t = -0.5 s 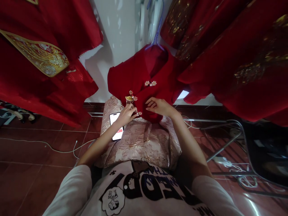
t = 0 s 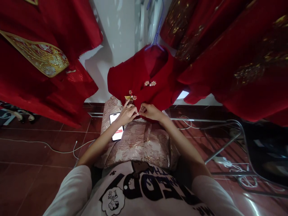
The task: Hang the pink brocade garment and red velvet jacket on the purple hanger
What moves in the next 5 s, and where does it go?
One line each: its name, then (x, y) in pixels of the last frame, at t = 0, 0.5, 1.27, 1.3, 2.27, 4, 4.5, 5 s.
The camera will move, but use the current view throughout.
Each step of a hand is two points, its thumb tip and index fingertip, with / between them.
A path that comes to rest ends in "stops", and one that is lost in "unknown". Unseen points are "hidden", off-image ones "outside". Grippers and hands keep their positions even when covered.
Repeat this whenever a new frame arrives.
red velvet jacket: (144, 84) (144, 84) (144, 85) (145, 84) (145, 89) (146, 87) (132, 88) (118, 89)
pink brocade garment: (140, 141) (140, 141) (140, 141) (140, 141) (140, 141) (141, 127) stops
left hand: (139, 113)/(136, 114) (140, 110)/(136, 103) (146, 97)/(145, 94) (147, 96)/(147, 92) (155, 84)/(153, 86) (124, 69)/(124, 68) unknown
right hand: (140, 114)/(140, 112) (143, 117)/(145, 114) (148, 122)/(150, 118) (149, 122)/(150, 118) (159, 76)/(157, 69) (177, 76)/(177, 79) unknown

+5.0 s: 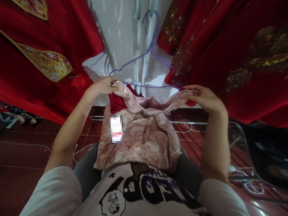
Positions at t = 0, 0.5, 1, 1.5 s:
left hand: (120, 89)/(117, 88) (141, 97)/(142, 98) (140, 99)/(140, 99) (142, 94)/(143, 96)
right hand: (180, 97)/(182, 90) (191, 86)/(189, 86) (200, 86)/(199, 86) (177, 73)/(177, 70)

